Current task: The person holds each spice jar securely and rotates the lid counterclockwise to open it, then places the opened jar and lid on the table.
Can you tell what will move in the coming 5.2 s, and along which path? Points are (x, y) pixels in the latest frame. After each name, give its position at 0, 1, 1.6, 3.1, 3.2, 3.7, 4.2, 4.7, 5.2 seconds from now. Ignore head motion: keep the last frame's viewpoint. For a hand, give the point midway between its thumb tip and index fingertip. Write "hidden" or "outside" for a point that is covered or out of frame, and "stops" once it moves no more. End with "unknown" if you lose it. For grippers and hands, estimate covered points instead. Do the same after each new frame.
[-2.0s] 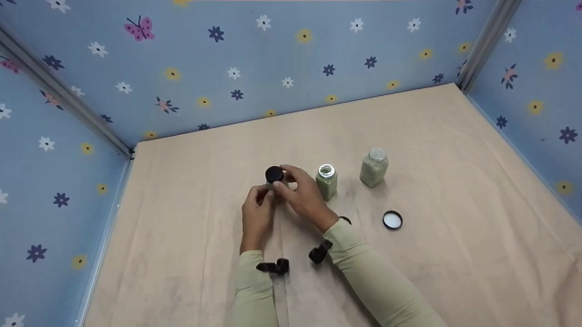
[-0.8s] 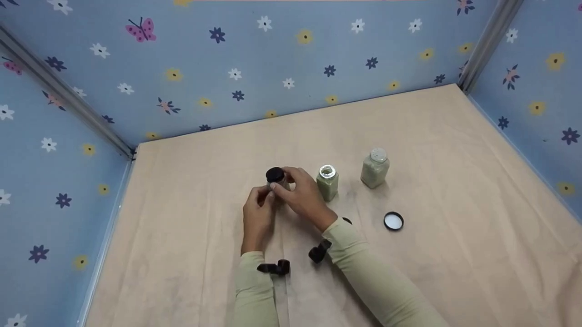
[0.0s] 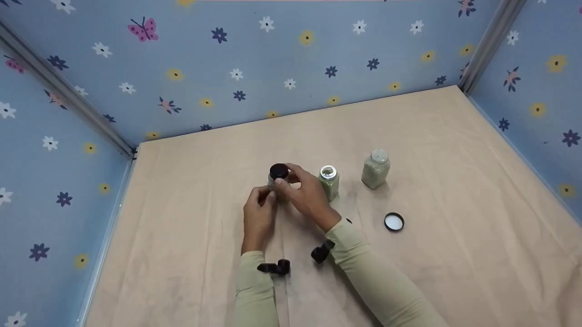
black jar lid with white liner: (279, 172) (286, 176) (287, 185) (295, 214) (295, 214) (295, 216) (292, 226) (293, 233) (294, 236)
right hand: (273, 168) (279, 173) (282, 184) (291, 211) (291, 212) (291, 214) (285, 223) (284, 229) (285, 232)

